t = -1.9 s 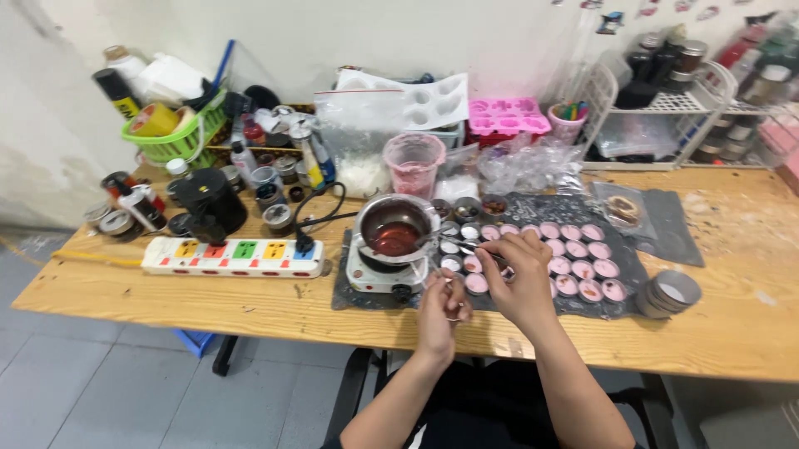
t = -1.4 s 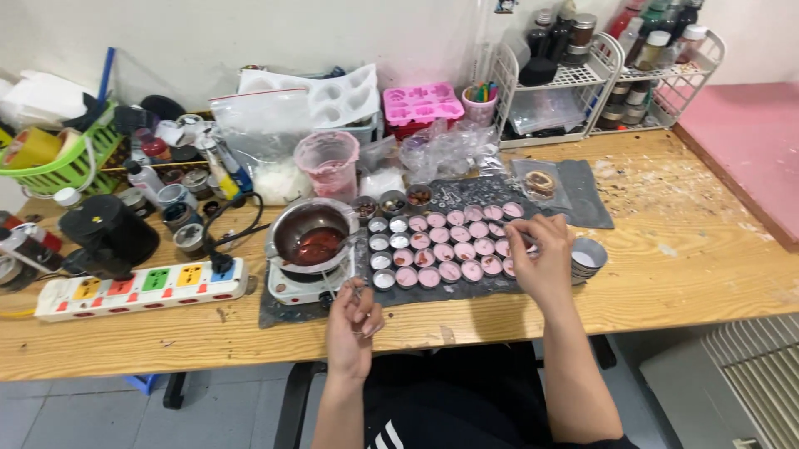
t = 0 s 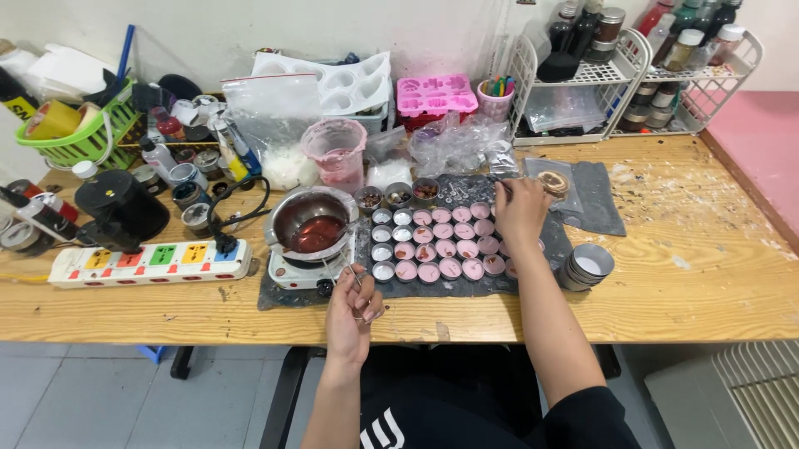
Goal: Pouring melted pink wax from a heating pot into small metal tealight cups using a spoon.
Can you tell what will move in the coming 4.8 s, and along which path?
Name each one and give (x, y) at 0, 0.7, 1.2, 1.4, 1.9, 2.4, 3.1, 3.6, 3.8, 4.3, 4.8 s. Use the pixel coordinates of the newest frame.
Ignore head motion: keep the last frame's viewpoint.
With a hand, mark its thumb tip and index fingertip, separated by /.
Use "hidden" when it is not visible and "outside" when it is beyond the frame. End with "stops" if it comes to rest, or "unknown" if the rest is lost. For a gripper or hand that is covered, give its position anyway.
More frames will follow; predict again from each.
metal spoon: (346, 232) (346, 232) (346, 232) (346, 232) (346, 232) (346, 232) (346, 232) (350, 233) (350, 231) (319, 226) (293, 238)
metal tweezers: (502, 185) (455, 213) (440, 224) (464, 201) (349, 196) (418, 212) (412, 247) hidden hidden hidden hidden
small metal tealight cup: (404, 251) (404, 251) (404, 251) (381, 243) (325, 225) (326, 231) (326, 231) (326, 231) (319, 233) (304, 243) (304, 242)
left hand: (348, 274)/(361, 274) (345, 281)/(368, 283) (346, 282)/(368, 284) (344, 281)/(368, 283) (337, 279)/(361, 282) (344, 281)/(369, 282) (348, 281)/(374, 282) (353, 282)/(380, 284) stops
right hand: (498, 187)/(503, 187) (446, 209)/(452, 212) (430, 225)/(432, 213) (442, 203)/(445, 193) (344, 199)/(343, 186) (427, 229)/(435, 224) (411, 262)/(412, 252) (363, 220)/(357, 218) (375, 207)/(365, 215) (358, 215)/(353, 212) (348, 228)/(341, 226)

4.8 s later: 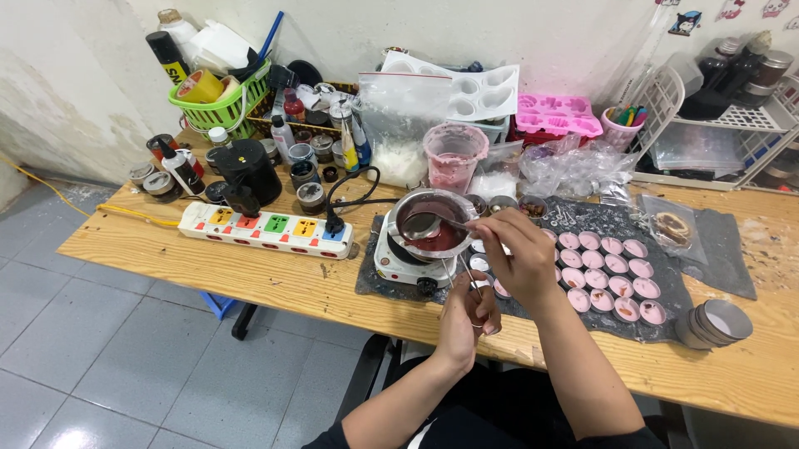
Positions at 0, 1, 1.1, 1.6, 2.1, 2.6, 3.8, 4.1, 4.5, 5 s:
metal spoon: (434, 223) (445, 241) (448, 242) (465, 237) (462, 205) (456, 223) (451, 224) (456, 219) (457, 219) (463, 221)
small metal tealight cup: (428, 230) (430, 227) (430, 228) (434, 227) (437, 232) (439, 235) (437, 239) (434, 231) (436, 232) (445, 233)
right hand: (481, 224)/(475, 221) (464, 241)/(464, 234) (465, 236)/(467, 229) (484, 224)/(472, 227) (501, 210)/(493, 205) (485, 234)/(482, 224) (475, 243)/(469, 232) (477, 242)/(471, 230) (478, 239)/(472, 227) (484, 246)/(478, 232)

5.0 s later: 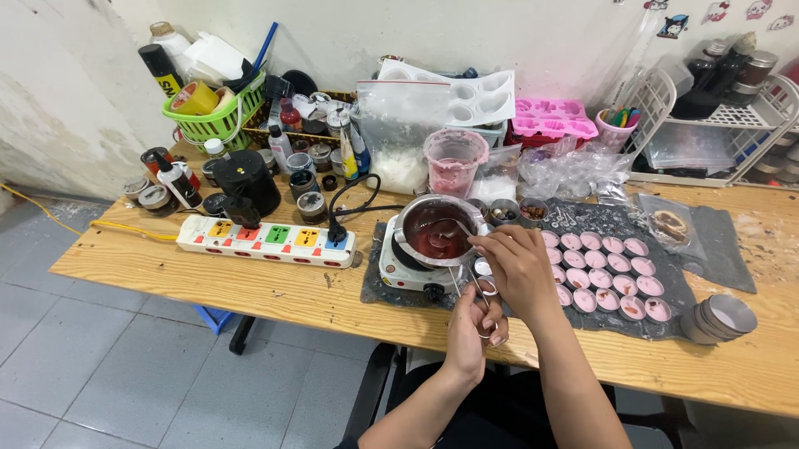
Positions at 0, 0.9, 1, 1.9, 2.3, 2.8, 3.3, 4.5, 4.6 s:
metal spoon: (457, 227) (446, 233) (446, 233) (446, 231) (435, 230) (439, 219) (453, 232) stops
small metal tealight cup: (439, 239) (427, 245) (431, 243) (429, 237) (425, 236) (420, 229) (427, 250) (420, 235) (420, 235)
right hand: (479, 250)/(472, 237) (475, 251)/(466, 241) (476, 248)/(468, 238) (465, 254)/(457, 239) (456, 253)/(443, 237) (467, 217)/(462, 214) (493, 273)/(480, 252) (474, 246)/(471, 240) (474, 246)/(470, 237)

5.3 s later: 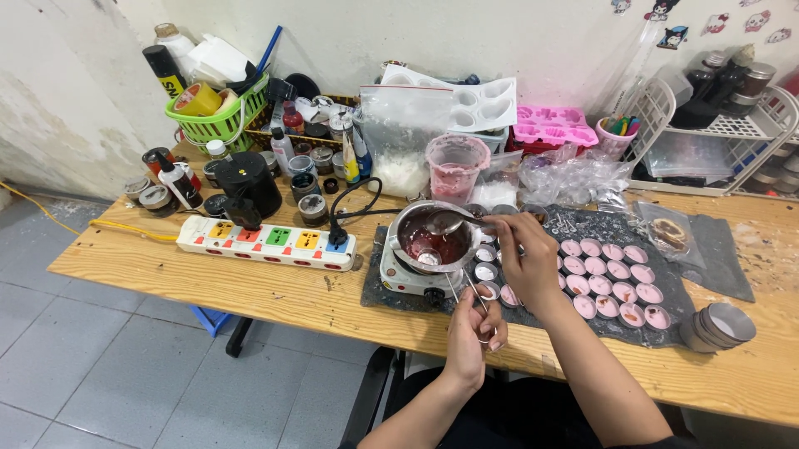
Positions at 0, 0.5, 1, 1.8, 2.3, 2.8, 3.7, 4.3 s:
metal spoon: (458, 221) (464, 246) (449, 254) (451, 229) (455, 223) (445, 229) (454, 227) (453, 229)
small metal tealight cup: (428, 258) (432, 255) (424, 254) (421, 240) (424, 252) (437, 257) (426, 239) (428, 236)
right hand: (500, 222)/(490, 217) (477, 236)/(473, 233) (475, 253)/(472, 249) (476, 249)/(470, 242) (491, 211)/(484, 214) (462, 245)/(461, 237) (475, 240)/(473, 229) (479, 241)/(477, 232)

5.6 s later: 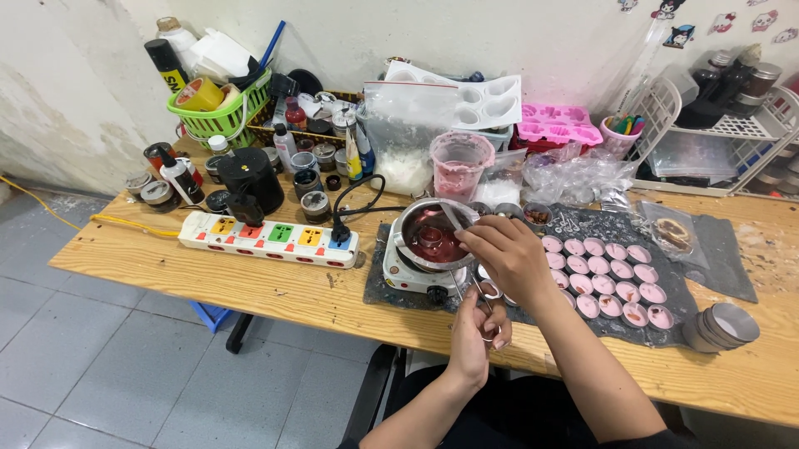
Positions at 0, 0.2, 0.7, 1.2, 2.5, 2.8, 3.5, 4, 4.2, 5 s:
metal spoon: (451, 218) (455, 221) (475, 232) (483, 241) stops
metal tweezers: hidden hidden hidden (512, 258) (454, 217) (465, 218) (498, 257) (498, 261) (498, 260) (503, 264)
small metal tealight cup: (429, 237) (432, 238) (430, 243) (430, 243) (437, 235) (445, 231) (465, 248) (464, 246) (467, 246) (472, 250)
right hand: (465, 249)/(459, 234) (470, 248)/(466, 235) (490, 222)/(484, 222) (507, 269)/(524, 273) (466, 217)/(470, 211) (484, 230)/(486, 225) (511, 271)/(515, 264) (510, 270)/(512, 265) (511, 272)/(513, 267) (516, 276)/(518, 271)

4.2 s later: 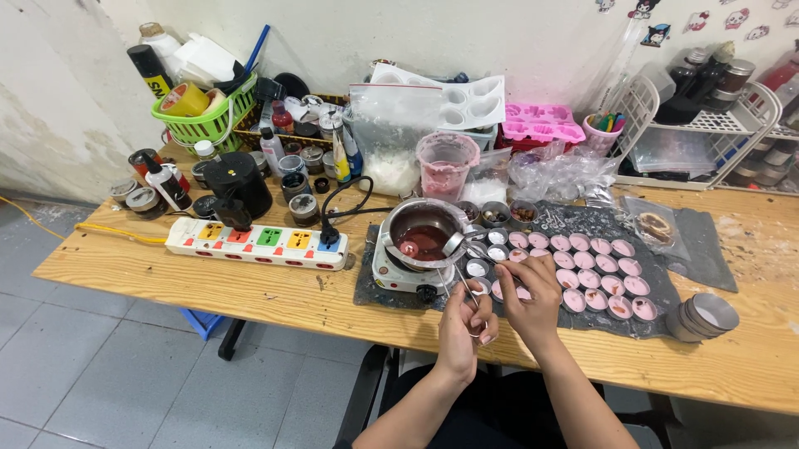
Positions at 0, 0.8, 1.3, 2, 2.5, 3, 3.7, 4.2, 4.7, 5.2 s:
metal tweezers: (484, 256) (489, 260) (489, 258) (528, 233) (518, 220) (522, 220) (524, 221) (526, 222) (526, 222) (528, 233)
small metal tealight cup: (453, 243) (458, 247) (459, 247) (503, 269) stops
right hand: (498, 268)/(500, 263) (502, 272)/(504, 267) (504, 274)/(507, 268) (531, 261)/(541, 265) (527, 260)/(533, 261) (517, 263)/(526, 260) (528, 260)/(529, 263) (528, 264)/(529, 265) (527, 265)/(532, 267) (541, 239)/(541, 236)

